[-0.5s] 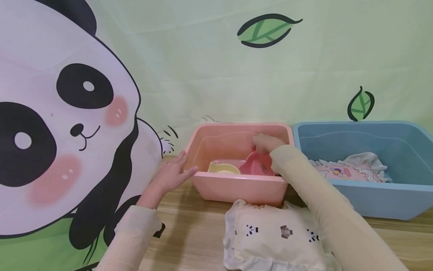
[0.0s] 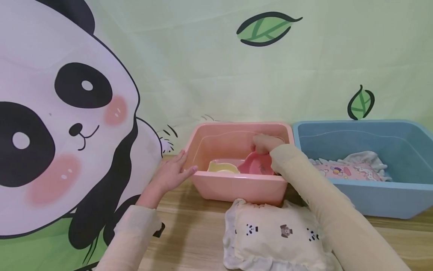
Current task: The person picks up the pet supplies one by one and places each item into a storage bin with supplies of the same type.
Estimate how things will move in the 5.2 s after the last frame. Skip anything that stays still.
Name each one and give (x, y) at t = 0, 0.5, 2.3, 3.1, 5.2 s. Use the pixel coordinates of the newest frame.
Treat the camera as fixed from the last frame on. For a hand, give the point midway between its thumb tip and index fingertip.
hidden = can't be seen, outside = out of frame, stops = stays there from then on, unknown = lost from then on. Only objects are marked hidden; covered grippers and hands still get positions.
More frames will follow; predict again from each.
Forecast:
right hand: (248, 146) (250, 148) (251, 151) (248, 155) (244, 145)

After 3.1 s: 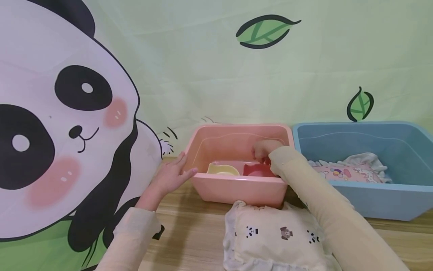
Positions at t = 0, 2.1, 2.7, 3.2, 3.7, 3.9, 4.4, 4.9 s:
right hand: (248, 157) (243, 147) (240, 144) (243, 144) (243, 146) (244, 148) (244, 150) (245, 157)

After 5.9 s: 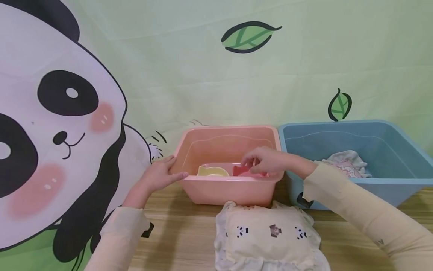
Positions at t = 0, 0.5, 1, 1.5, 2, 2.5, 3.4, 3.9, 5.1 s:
right hand: (239, 168) (241, 169) (244, 171) (248, 177) (252, 183) (257, 192) (262, 200) (264, 205) (267, 204)

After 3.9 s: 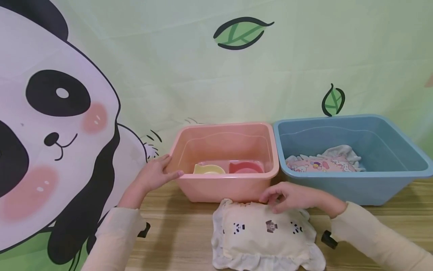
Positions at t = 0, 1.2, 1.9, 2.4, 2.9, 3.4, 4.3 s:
right hand: (259, 201) (263, 201) (261, 203) (260, 205) (259, 206) (259, 208) (260, 211)

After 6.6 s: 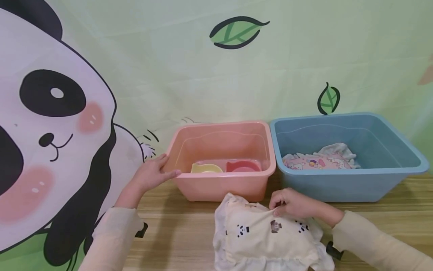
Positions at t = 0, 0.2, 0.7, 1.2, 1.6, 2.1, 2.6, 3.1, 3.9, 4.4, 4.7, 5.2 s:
cream ruffled panda-print pillow: (269, 235) (269, 233) (270, 233) (273, 234) (275, 234) (278, 236) (281, 230) (284, 224) (293, 208) (299, 195) (304, 187) (311, 175)
right hand: (264, 207) (264, 206) (264, 204) (266, 203) (267, 203) (268, 204) (271, 198) (275, 191) (283, 176) (289, 165) (294, 159) (303, 150)

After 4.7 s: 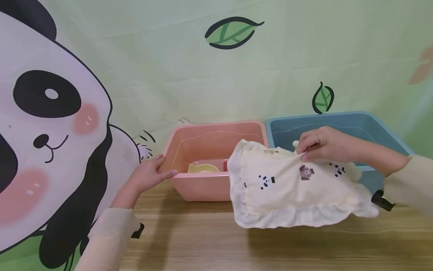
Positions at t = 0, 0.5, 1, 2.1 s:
cream ruffled panda-print pillow: (299, 184) (306, 173) (315, 161) (328, 147)
right hand: (290, 157) (298, 148) (307, 138) (321, 124)

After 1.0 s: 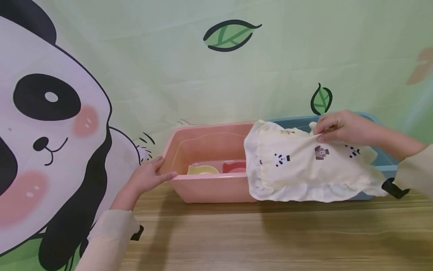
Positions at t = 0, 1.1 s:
cream ruffled panda-print pillow: (313, 162) (327, 148)
right hand: (305, 139) (320, 125)

